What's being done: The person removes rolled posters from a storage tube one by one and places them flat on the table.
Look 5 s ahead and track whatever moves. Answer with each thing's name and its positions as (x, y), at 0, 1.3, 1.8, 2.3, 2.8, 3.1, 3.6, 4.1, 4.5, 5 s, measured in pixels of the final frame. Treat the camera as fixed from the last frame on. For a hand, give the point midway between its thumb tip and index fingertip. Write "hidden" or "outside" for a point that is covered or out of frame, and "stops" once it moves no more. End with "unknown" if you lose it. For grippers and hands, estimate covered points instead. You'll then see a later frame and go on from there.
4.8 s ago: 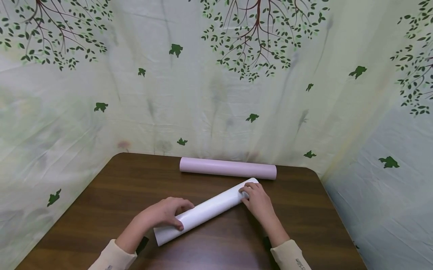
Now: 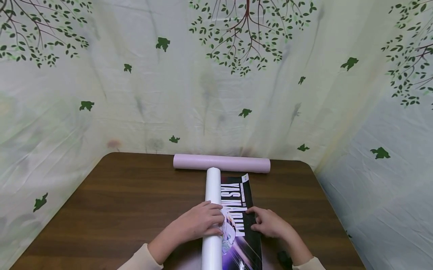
left hand: (216, 229) (211, 232) (209, 230) (203, 232) (200, 229) (200, 228) (193, 227) (186, 226) (182, 224) (172, 219)
right hand: (242, 220) (255, 221) (259, 221) (264, 221) (271, 222) (274, 222) (281, 224) (287, 226) (292, 227) (297, 228)

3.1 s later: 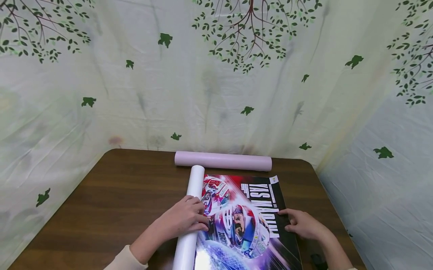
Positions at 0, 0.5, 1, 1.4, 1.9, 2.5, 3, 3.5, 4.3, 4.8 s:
racing poster with white back: (235, 220) (236, 221) (236, 222) (235, 222) (232, 222) (226, 222) (227, 222) (221, 212) (215, 221) hidden
left hand: (201, 226) (194, 224) (187, 223) (183, 221) (173, 216) (154, 208) (149, 209) (129, 199) (113, 205) unknown
right hand: (275, 221) (282, 222) (288, 225) (293, 226) (298, 226) (302, 227) (300, 225) (304, 212) (306, 211) unknown

